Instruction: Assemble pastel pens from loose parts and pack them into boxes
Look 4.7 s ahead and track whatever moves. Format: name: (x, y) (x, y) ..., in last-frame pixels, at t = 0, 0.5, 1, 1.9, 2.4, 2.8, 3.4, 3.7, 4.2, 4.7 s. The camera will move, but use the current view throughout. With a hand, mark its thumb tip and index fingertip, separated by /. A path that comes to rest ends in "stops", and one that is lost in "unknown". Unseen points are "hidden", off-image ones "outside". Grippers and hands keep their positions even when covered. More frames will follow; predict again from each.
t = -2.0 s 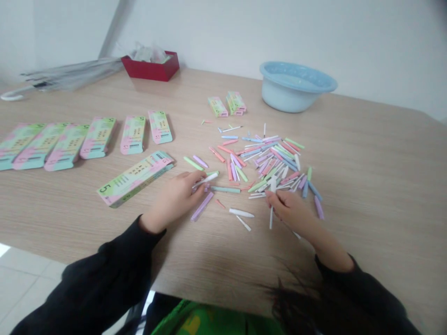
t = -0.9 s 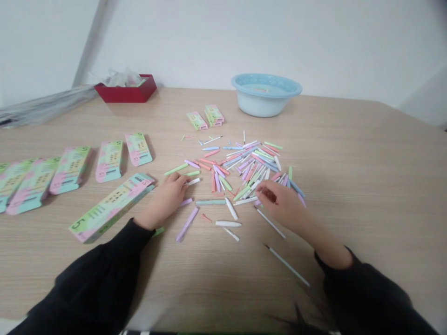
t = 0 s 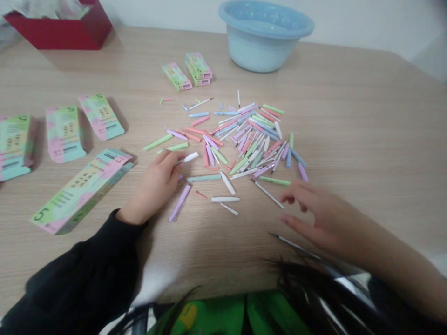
white straight pen tube: (189, 158) (192, 160) (216, 182) (163, 161) (170, 166) (174, 169) stops
thin white ink refill: (268, 194) (257, 199) (250, 195) (231, 185) (234, 185) (222, 201) (223, 201) (225, 195) (221, 191) (217, 194)
left hand: (182, 164)/(189, 158) (185, 166)/(192, 161) (213, 187)/(219, 188) (155, 155)/(157, 156) (203, 179)/(202, 174) (224, 201)/(221, 218) (224, 202)/(223, 220) (224, 197)/(224, 214) (219, 197)/(223, 201) (217, 197)/(220, 200)
right hand: (282, 217)/(279, 208) (262, 198)/(259, 203) (228, 166)/(219, 171) (231, 184)/(228, 182) (232, 181)/(229, 183) (225, 183)/(215, 185) (233, 174)/(206, 183) (238, 170)/(225, 162) (229, 190)/(228, 192) (227, 195)/(217, 194)

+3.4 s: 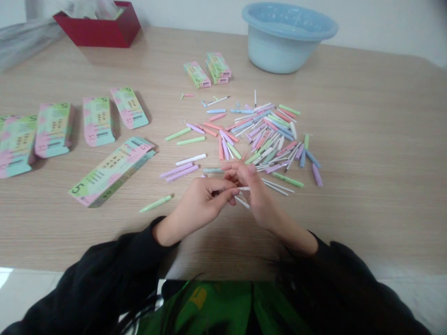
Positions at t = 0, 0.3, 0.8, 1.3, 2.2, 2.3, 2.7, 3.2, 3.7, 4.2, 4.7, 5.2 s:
white pen front barrel: hidden hidden hidden hidden hidden hidden hidden hidden hidden (283, 167) (250, 188) (242, 177)
thin white ink refill: (241, 189) (244, 182) (238, 180) (236, 183) (235, 185) (235, 186) (259, 178) (308, 184) (310, 187) (327, 169) (278, 159) (255, 159)
left hand: (240, 191)/(238, 207) (241, 186)/(239, 202) (235, 186)/(238, 191) (233, 186)/(236, 189) (236, 188)/(233, 194) (235, 189)/(235, 194) (225, 169)/(225, 182) (262, 149)/(257, 154) (265, 154)/(260, 157) (285, 168)/(279, 178) (261, 179)/(260, 195) (240, 179)/(245, 190)
right hand: (253, 163)/(224, 172) (259, 159)/(243, 154) (245, 181)/(244, 183) (243, 184)/(233, 183) (237, 184)/(230, 186) (237, 186)/(231, 187) (265, 177)/(258, 181) (319, 184)/(310, 187) (320, 186)/(312, 191) (340, 170)/(328, 172) (293, 161)/(281, 164) (265, 162)/(257, 166)

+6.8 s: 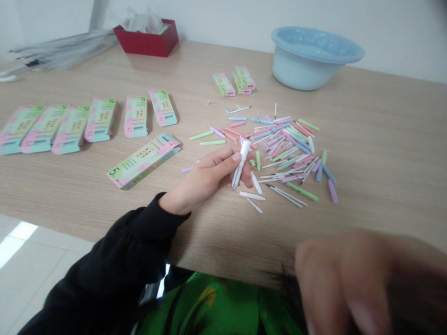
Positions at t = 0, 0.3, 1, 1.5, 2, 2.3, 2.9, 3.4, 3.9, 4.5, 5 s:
white pen front barrel: (241, 164) (223, 151) (237, 167) (241, 173) (251, 183) (250, 184) (250, 184) (249, 185) (244, 184) (232, 191) (233, 195)
white ink refill with dark tip: (291, 195) (291, 195) (280, 193) (284, 182) (311, 154) (288, 162) (266, 170) (260, 174) (251, 174) (238, 183) (240, 186)
left hand: (248, 154)/(250, 165) (228, 142)/(235, 150) (237, 169)/(234, 185) (247, 176)/(248, 183) (258, 187)/(259, 197) (258, 188)/(256, 199) (262, 189)/(273, 180) (262, 186)/(261, 202) (254, 184)/(242, 203) (237, 195)/(226, 214) (238, 197)/(226, 216)

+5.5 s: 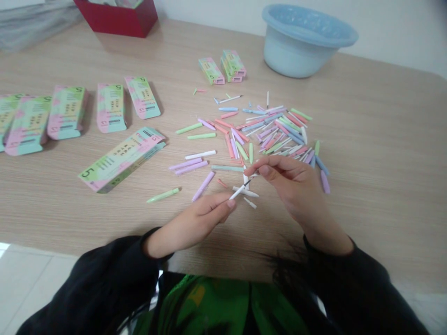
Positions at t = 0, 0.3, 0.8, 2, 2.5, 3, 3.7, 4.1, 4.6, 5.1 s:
white tapered pen rear barrel: (246, 177) (246, 177) (246, 179) (270, 161) (253, 167) (251, 176) (274, 162) (269, 172) (269, 174) (272, 175)
white pen front barrel: (230, 199) (229, 198) (224, 195) (226, 197) (225, 193) (216, 184) (219, 193) (223, 197) stops
white ink refill with dark tip: (240, 190) (237, 190) (231, 186) (235, 188) (233, 186) (222, 173) (227, 183) (232, 189) stops
left hand: (238, 201)/(224, 221) (236, 199)/(222, 219) (230, 196)/(215, 216) (234, 198)/(218, 218) (232, 196)/(225, 212) (223, 184)/(214, 202) (226, 194)/(214, 211) (230, 198)/(216, 217) stops
right hand: (257, 166)/(252, 169) (248, 177)/(239, 183) (249, 171)/(254, 182) (270, 157)/(263, 171) (253, 166)/(251, 180) (251, 181)/(244, 183) (254, 168)/(250, 169) (253, 174)/(250, 178) (254, 175)/(251, 180) (254, 177)/(251, 180)

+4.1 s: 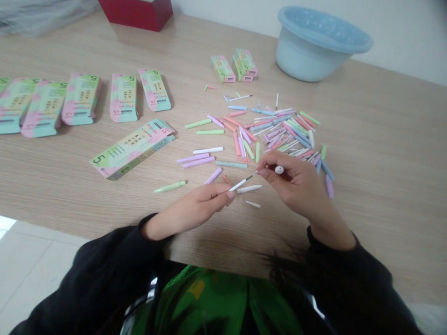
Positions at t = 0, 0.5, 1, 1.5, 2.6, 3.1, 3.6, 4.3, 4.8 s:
white tapered pen rear barrel: (279, 169) (278, 172) (281, 173) (278, 175) (282, 166) (265, 175) (260, 182) stops
left hand: (237, 193)/(221, 210) (237, 195)/(221, 211) (237, 196)/(222, 211) (238, 196)/(222, 211) (238, 195)/(224, 211) (238, 198)/(226, 211) (238, 204)/(240, 209) (236, 201)/(243, 209) (237, 195)/(239, 210)
right hand: (261, 171)/(258, 175) (261, 173)/(258, 176) (262, 175)/(259, 177) (263, 176)/(260, 179) (278, 155)/(269, 170) (252, 169)/(253, 186) (245, 182)/(249, 193) (243, 182)/(245, 189) (241, 185)/(245, 191)

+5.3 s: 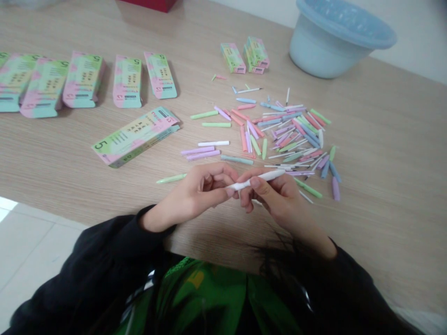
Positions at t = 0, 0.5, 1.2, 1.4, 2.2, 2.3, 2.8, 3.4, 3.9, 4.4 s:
white tapered pen rear barrel: (266, 177) (280, 177) (268, 175) (267, 176) (266, 171) (266, 169) (272, 169) (272, 170) (272, 171) (276, 169)
white pen front barrel: (235, 187) (233, 191) (229, 182) (238, 185) (244, 180) (243, 180) (243, 181) (238, 178) (238, 178) (245, 177)
left hand: (243, 191)/(244, 188) (242, 180)/(235, 208) (247, 183)/(235, 193) (242, 177)/(239, 203) (247, 182)/(247, 199) (247, 182)/(245, 199) (251, 187)/(247, 196) (250, 182)/(249, 188) stops
right hand: (249, 178)/(241, 188) (261, 178)/(251, 184) (253, 174)/(237, 179) (252, 176)/(243, 180) (251, 170)/(255, 181) (251, 170)/(255, 179) (255, 173)/(255, 176) (258, 171)/(256, 172) (258, 169)/(254, 174) (261, 169)/(258, 170)

